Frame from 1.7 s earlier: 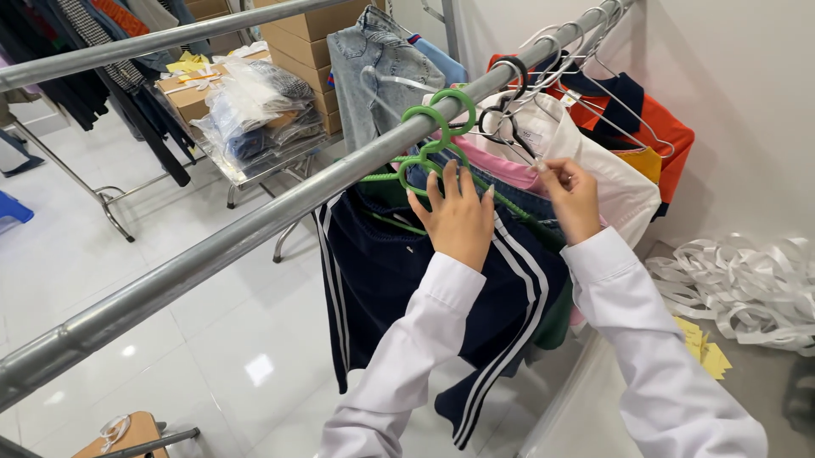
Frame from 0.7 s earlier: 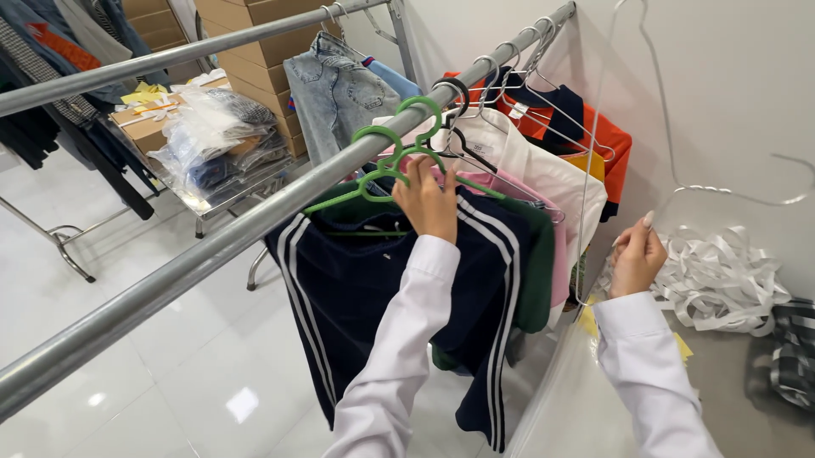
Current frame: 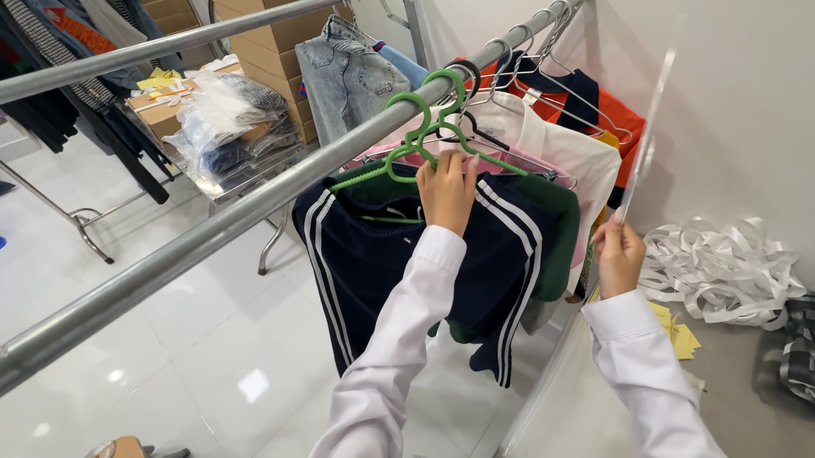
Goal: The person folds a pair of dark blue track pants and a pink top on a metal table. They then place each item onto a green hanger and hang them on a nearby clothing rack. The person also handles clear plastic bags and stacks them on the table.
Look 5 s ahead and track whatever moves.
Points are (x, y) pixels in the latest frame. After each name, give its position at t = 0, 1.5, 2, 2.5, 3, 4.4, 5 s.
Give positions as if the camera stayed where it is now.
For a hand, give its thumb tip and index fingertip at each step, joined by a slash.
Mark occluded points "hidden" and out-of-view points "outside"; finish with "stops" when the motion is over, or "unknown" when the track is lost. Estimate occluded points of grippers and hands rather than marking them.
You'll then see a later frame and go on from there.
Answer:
silver wire hanger: (637, 172) (442, 315) (318, 411) (155, 436) (121, 457) hidden hidden
left hand: (477, 160)/(464, 160) (411, 324)/(402, 310) (238, 396)/(288, 388) outside outside outside outside
right hand: (618, 214)/(594, 240) (482, 347)/(472, 359) outside outside outside outside outside

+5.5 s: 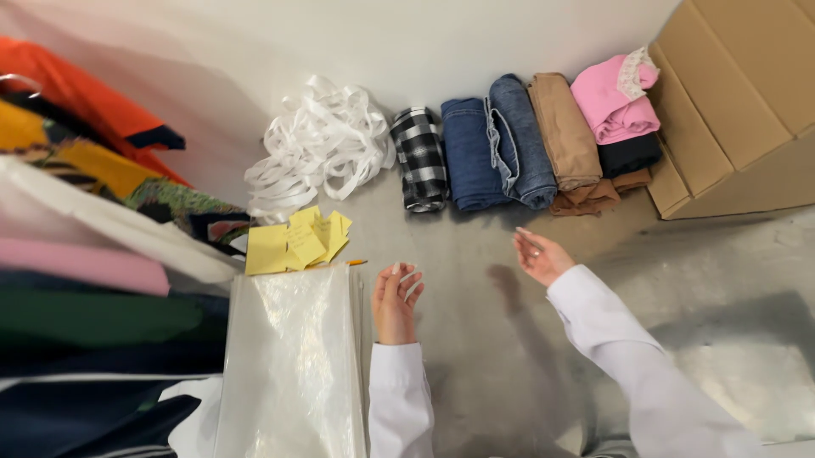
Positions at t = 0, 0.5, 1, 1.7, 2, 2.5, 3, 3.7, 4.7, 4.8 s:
pink top with white lace trim: (616, 98) (616, 98) (610, 100) (660, 163) (633, 232) (573, 323) (462, 450) outside outside outside
left hand: (397, 269)/(400, 268) (443, 244)/(444, 245) (502, 248)/(502, 250) (562, 231)/(547, 224) (615, 242)/(565, 217) (541, 328)/(507, 307) (426, 443)/(402, 426) outside outside outside
right hand: (525, 233)/(520, 228) (617, 180)/(615, 179) (604, 106)/(628, 123) (688, 170)/(688, 153) (666, 248)/(651, 218) (605, 344)/(599, 290) (489, 453)/(490, 431) outside outside outside

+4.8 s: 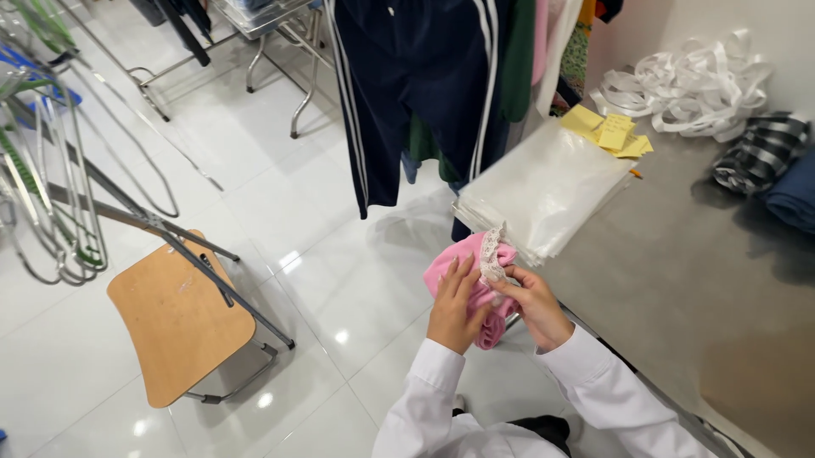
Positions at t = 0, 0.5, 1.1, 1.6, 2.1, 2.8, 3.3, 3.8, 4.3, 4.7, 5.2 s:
pink top with white lace trim: (476, 282) (500, 302) (499, 299) (518, 298) (518, 317) (519, 324) (530, 324) (527, 326) (537, 316) (547, 309) (546, 316)
left hand: (497, 305)/(480, 274) (466, 277)/(476, 283) (448, 259)/(463, 269) (460, 262)/(474, 276) (511, 290)/(504, 285) (532, 297)/(515, 304) (565, 310)/(528, 302) (555, 308)/(539, 301) (554, 297)/(548, 298) (501, 260)/(507, 261) (435, 212)/(428, 225)
right hand: (488, 277)/(487, 276) (512, 278)/(506, 267) (536, 276)/(532, 274) (575, 280)/(561, 292) (533, 290)/(534, 288) (548, 298)/(531, 303) (544, 300)/(533, 292) (560, 297)/(554, 296) (573, 289)/(566, 294) (621, 295)/(623, 299) (717, 323)/(721, 314)

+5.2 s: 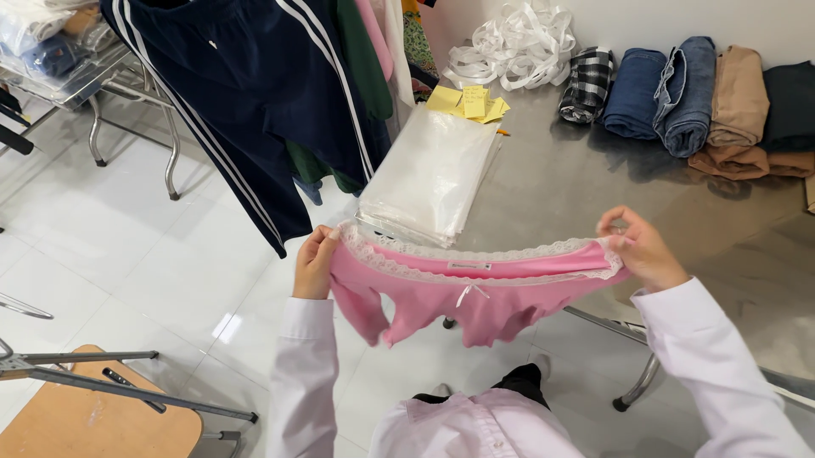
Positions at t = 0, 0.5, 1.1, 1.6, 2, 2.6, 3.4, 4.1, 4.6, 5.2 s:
pink top with white lace trim: (471, 290) (431, 288) (399, 276) (382, 243) (356, 232) (297, 268) (266, 417) outside outside outside
left hand: (335, 232)/(332, 247) (314, 251)/(305, 253) (252, 250)/(262, 255) (242, 203)/(251, 212) (227, 194)/(239, 208) (188, 223)/(196, 230) (201, 327)/(208, 335) outside outside outside
right hand: (602, 239)/(603, 230) (567, 239)/(559, 236) (518, 229)/(510, 221) (495, 193)/(492, 189) (461, 176)/(458, 178) (401, 204)/(407, 181) (372, 360)/(374, 352) outside/(299, 456) outside outside

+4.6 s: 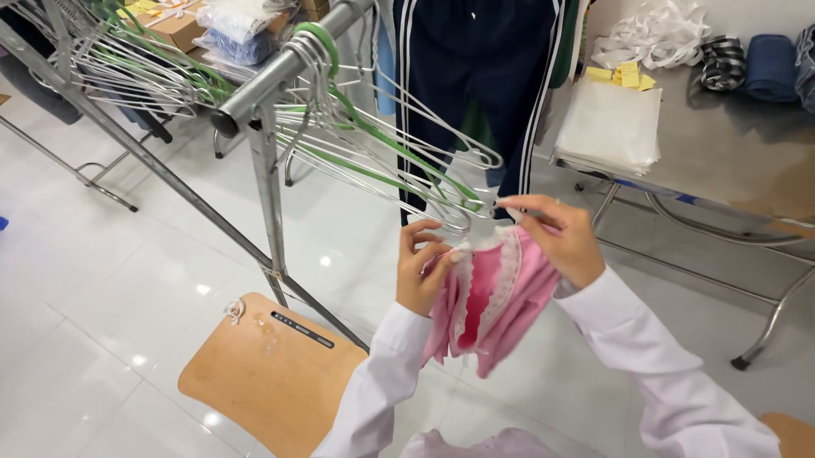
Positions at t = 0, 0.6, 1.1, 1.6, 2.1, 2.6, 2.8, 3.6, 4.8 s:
pink top with white lace trim: (489, 299) (462, 274) (470, 269) (530, 293) (618, 346) (598, 349) (615, 340) (642, 327) (650, 323)
green plastic hanger: (382, 140) (379, 140) (387, 121) (490, 169) (603, 197) (719, 227) (799, 246) (727, 304) (727, 301)
left hand: (458, 252)/(450, 255) (443, 248)/(440, 253) (450, 241)/(448, 249) (470, 241)/(473, 257) (598, 245)/(606, 259) (661, 274)/(648, 283) (663, 246)/(665, 263) (559, 224)/(546, 236) (561, 266)/(545, 255)
right hand: (515, 215)/(504, 204) (456, 191)/(453, 184) (471, 163)/(477, 171) (599, 216)/(593, 230) (690, 281)/(673, 288) (770, 259)/(722, 255) (781, 282)/(744, 299) (721, 305)/(748, 326) (734, 299)/(769, 324)

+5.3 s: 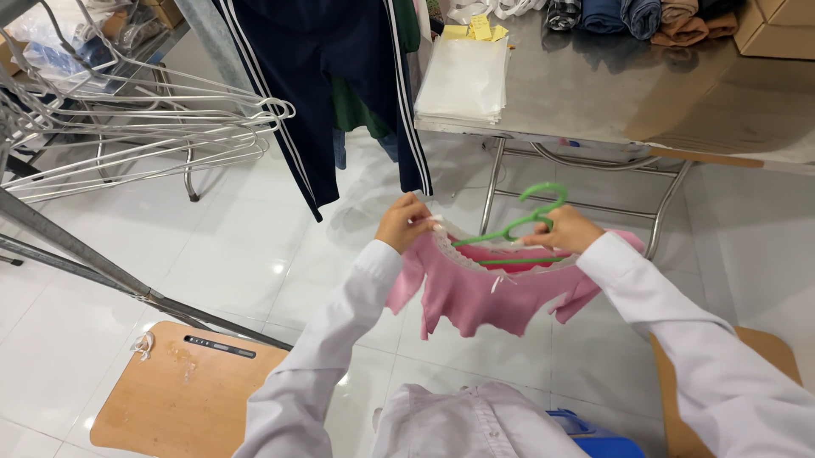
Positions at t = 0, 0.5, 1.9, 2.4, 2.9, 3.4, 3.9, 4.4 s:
pink top with white lace trim: (494, 285) (493, 283) (468, 264) (470, 261) (402, 123) (347, 41) (328, 25) (320, 22)
green plastic hanger: (520, 244) (519, 230) (463, 215) (447, 185) (376, 59) outside outside outside
left hand: (438, 224)/(429, 220) (433, 233)/(428, 226) (382, 221)/(375, 217) (378, 188)/(362, 173) (333, 47)/(335, 47) (298, 3)/(316, 7) outside outside/(318, 5)
right hand: (524, 244)/(553, 251) (520, 223)/(547, 240) (571, 241)/(569, 222) (530, 197)/(533, 198) (453, 71)/(454, 70) outside outside outside

